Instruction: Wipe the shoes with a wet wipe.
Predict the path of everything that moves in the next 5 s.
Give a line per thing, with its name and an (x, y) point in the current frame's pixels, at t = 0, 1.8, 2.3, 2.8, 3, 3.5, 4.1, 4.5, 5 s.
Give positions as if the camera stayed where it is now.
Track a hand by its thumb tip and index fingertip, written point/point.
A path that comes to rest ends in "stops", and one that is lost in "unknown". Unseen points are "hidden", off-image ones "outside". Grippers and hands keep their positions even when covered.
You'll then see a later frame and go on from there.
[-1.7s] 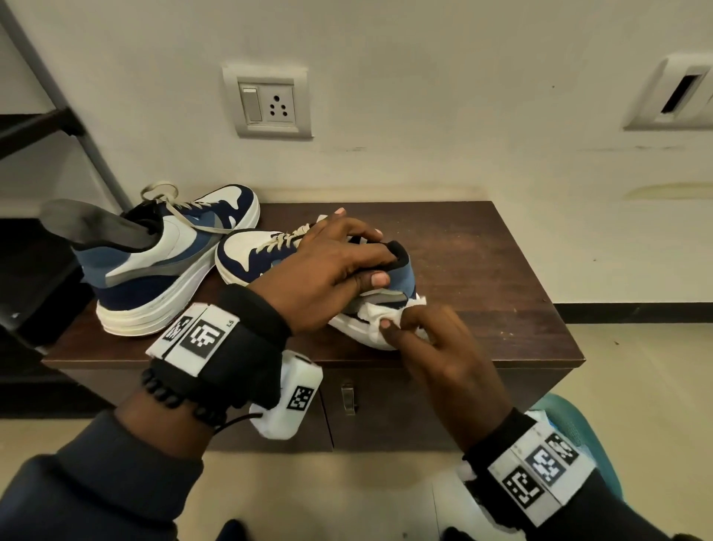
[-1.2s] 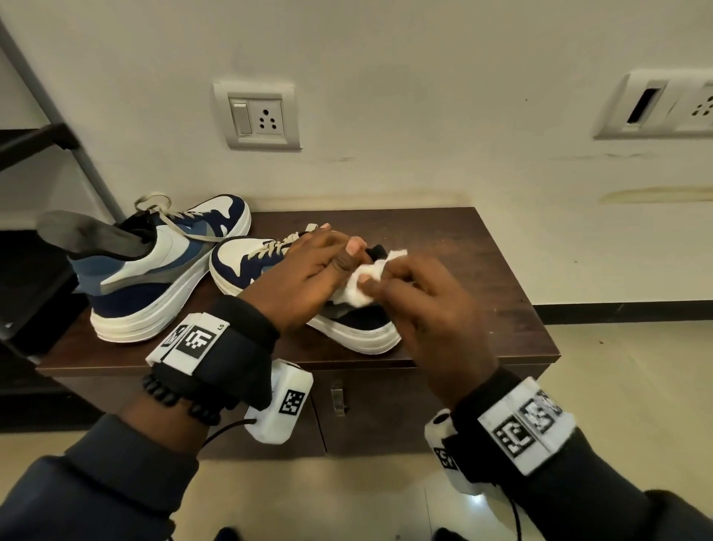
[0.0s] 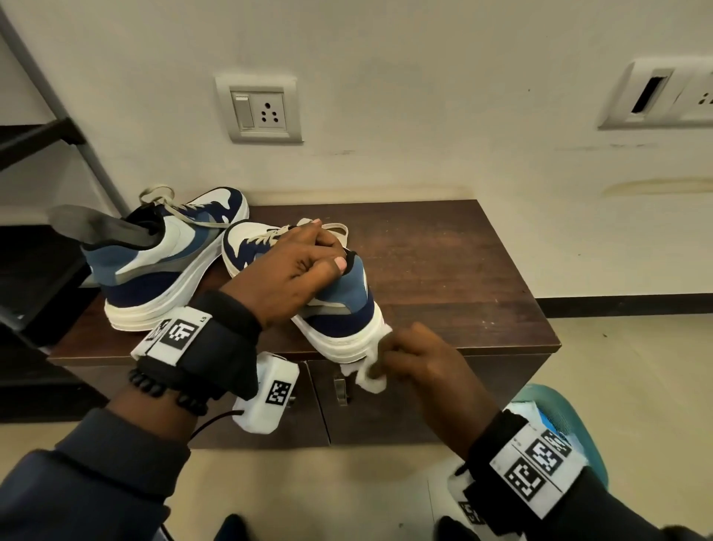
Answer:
blue and white sneaker: (312, 290) (330, 267) (321, 263) (321, 263) (321, 232) (365, 234) (328, 202) stops
blue and white sneaker with grey insert: (167, 257) (167, 257) (167, 257) (172, 242) (179, 241) (216, 256) (267, 261) (258, 263) (264, 274)
left hand: (337, 260)/(330, 284) (331, 244)/(329, 230) (271, 224)/(270, 218) (185, 258)/(142, 234) (172, 258)/(149, 235) (236, 258)/(225, 243) (274, 315)/(231, 249) (262, 307)/(225, 263) (245, 278)/(194, 215)
right hand: (382, 373)/(375, 369) (550, 469)/(554, 453) unknown

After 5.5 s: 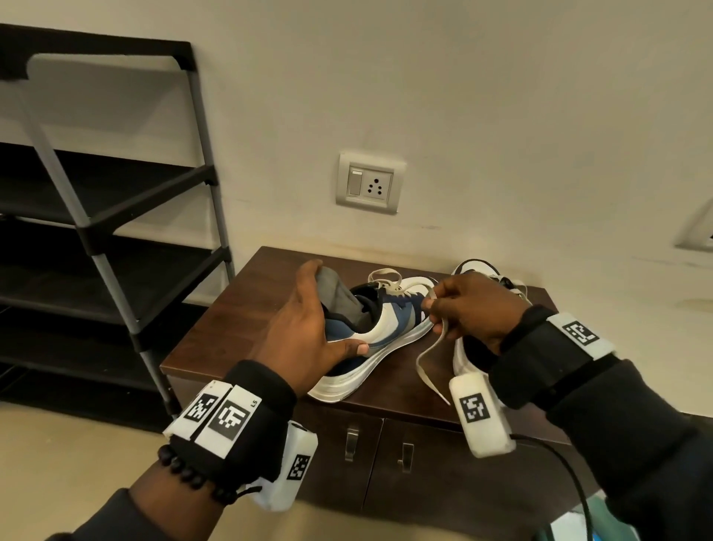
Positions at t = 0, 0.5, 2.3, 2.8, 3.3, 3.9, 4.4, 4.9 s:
white wet wipe: hidden hidden hidden hidden (597, 285) (352, 346) (342, 348) (337, 354)
left hand: (368, 349)/(322, 260) (370, 349)/(340, 269) (376, 292)/(369, 312) (369, 351)/(357, 325) (352, 353)/(369, 322) (339, 366)/(360, 317) (343, 355)/(368, 323) (345, 356)/(366, 318)
right hand: (428, 294)/(426, 300) (365, 203)/(330, 196) outside (653, 472)/(643, 465) (572, 300)/(578, 270) (366, 354)/(362, 337) (355, 372)/(352, 359) (343, 368)/(337, 357)

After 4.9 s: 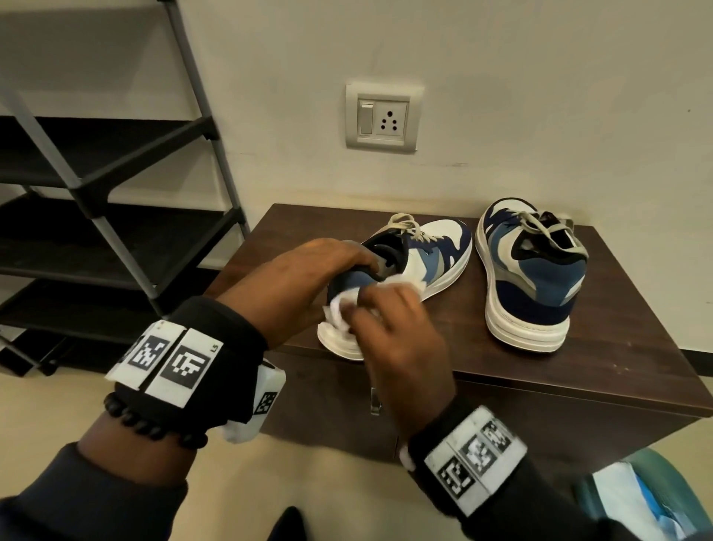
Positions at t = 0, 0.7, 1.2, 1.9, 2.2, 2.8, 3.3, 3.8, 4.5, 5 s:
white wet wipe: (351, 307) (361, 333) (364, 348) (396, 297) (387, 318) (372, 330) (380, 331) (373, 328) (395, 308) (383, 314)
left hand: (360, 309)/(382, 266) (349, 309)/(372, 270) (360, 288)/(372, 272) (373, 301)/(377, 276) (362, 301)/(371, 281) (353, 299)/(358, 287) (351, 298)/(354, 289) (348, 296)/(347, 290) (368, 281)/(355, 266) (364, 290)/(353, 261)
right hand: (358, 322)/(352, 310) (373, 338)/(364, 328) (375, 351)/(369, 334) (413, 310)/(402, 299) (409, 320)/(397, 311) (384, 330)/(373, 320) (394, 321)/(387, 311) (384, 330)/(378, 320) (398, 314)/(393, 294) (391, 335)/(384, 314)

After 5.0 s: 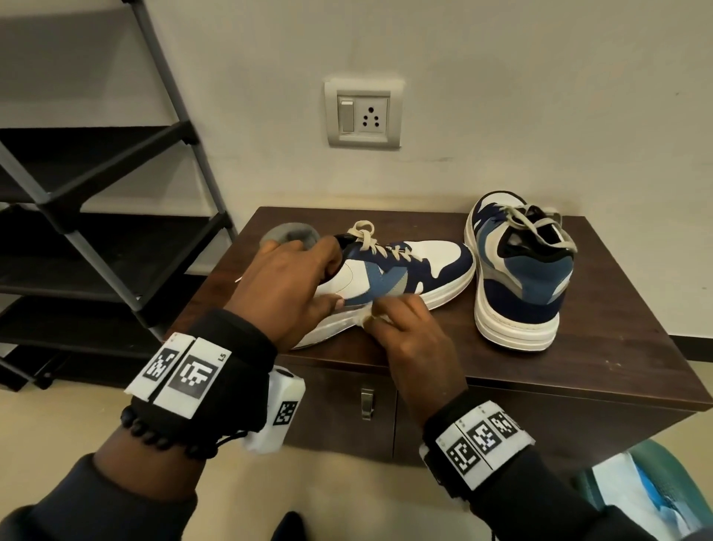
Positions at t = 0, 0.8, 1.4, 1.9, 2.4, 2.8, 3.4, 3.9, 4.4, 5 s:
blue and white sneaker with grey insert: (371, 279) (368, 281) (364, 284) (362, 279) (353, 282) (351, 283) (348, 280) (349, 283) (351, 288) (348, 290)
white wet wipe: (369, 318) (354, 305) (394, 294) (384, 311) (358, 293) (368, 304) (384, 302) (362, 308) (394, 340) (381, 317)
left hand: (347, 295)/(334, 266) (340, 308)/(328, 273) (354, 297)/(344, 253) (348, 276)/(340, 252) (347, 278)/(324, 254) (359, 284)/(327, 251) (353, 287)/(333, 249) (356, 274)/(325, 262) (340, 270)/(333, 261) (364, 281)/(324, 252)
right hand: (378, 339)/(370, 318) (364, 330)/(357, 302) (409, 305)/(400, 281) (390, 346)/(385, 324) (375, 308)/(365, 293) (383, 322)/(373, 305) (395, 326)/(381, 304) (379, 313)/(370, 302) (406, 350)/(404, 349) (384, 343)/(379, 331)

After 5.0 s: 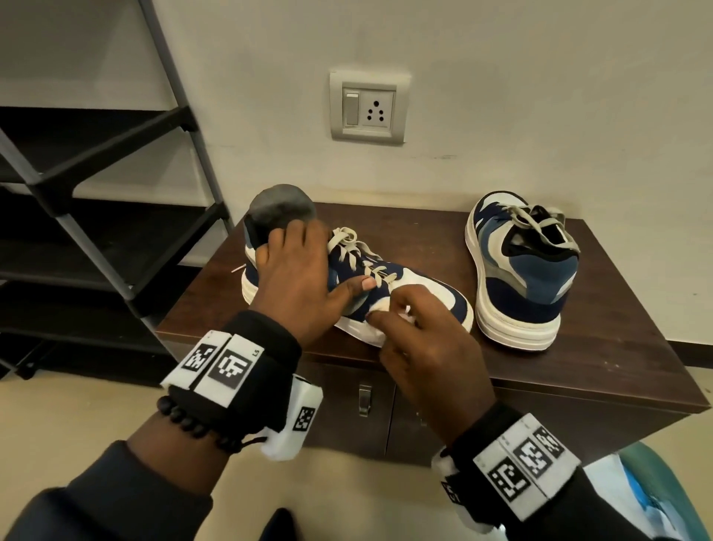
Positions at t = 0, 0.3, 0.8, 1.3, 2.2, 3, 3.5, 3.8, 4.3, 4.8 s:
blue and white sneaker with grey insert: (351, 284) (353, 285) (354, 284) (353, 286) (353, 297) stops
white wet wipe: (384, 312) (398, 325) (397, 320) (403, 349) (456, 335) (431, 388) (457, 346) (428, 359) (465, 349) (351, 278)
left hand: (367, 275)/(326, 245) (362, 257)/(327, 247) (360, 258)/(331, 248) (361, 260)/(331, 250) (341, 245)/(331, 256) (342, 243)/(328, 251) (367, 254)/(330, 240) (369, 256)/(335, 237) (365, 250)/(348, 241) (334, 233)/(334, 233)
right hand: (387, 339)/(382, 327) (399, 348)/(388, 333) (403, 344)/(395, 330) (415, 362)/(405, 351) (453, 333)/(449, 348) (440, 395)/(441, 393) (467, 358)/(457, 342) (434, 388)/(432, 354) (468, 338)/(476, 344) (357, 296)/(343, 289)

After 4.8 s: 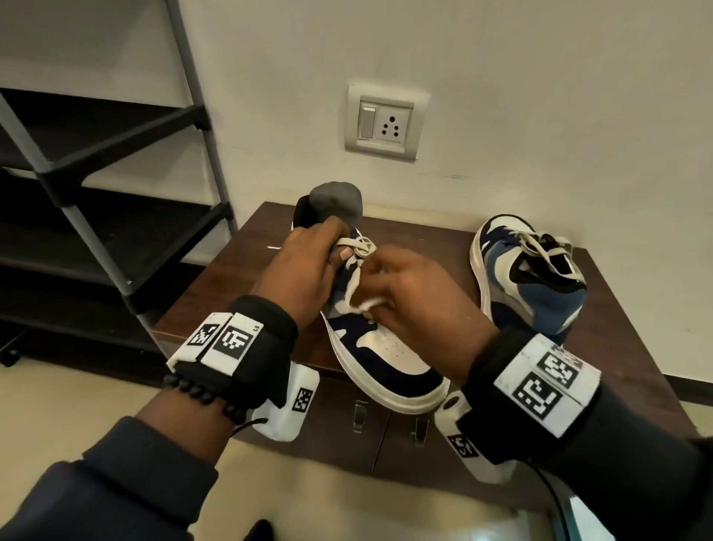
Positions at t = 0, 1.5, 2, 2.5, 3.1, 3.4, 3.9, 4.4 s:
white wet wipe: (359, 292) (385, 323) (406, 332) (426, 341) (428, 345) (399, 343) (392, 325) (424, 401)
left hand: (344, 245)/(343, 245) (375, 277)/(356, 248) (372, 276)/(355, 249) (376, 278)/(357, 250) (377, 279)/(358, 248) (375, 281)/(357, 249) (383, 284)/(365, 251) (382, 284)/(363, 250)
right hand: (363, 311)/(349, 303) (385, 346)/(364, 342) (364, 363)/(357, 369) (413, 356)/(395, 348) (413, 357)/(399, 348) (392, 347)/(376, 336) (397, 347)/(381, 339) (412, 397)/(397, 385)

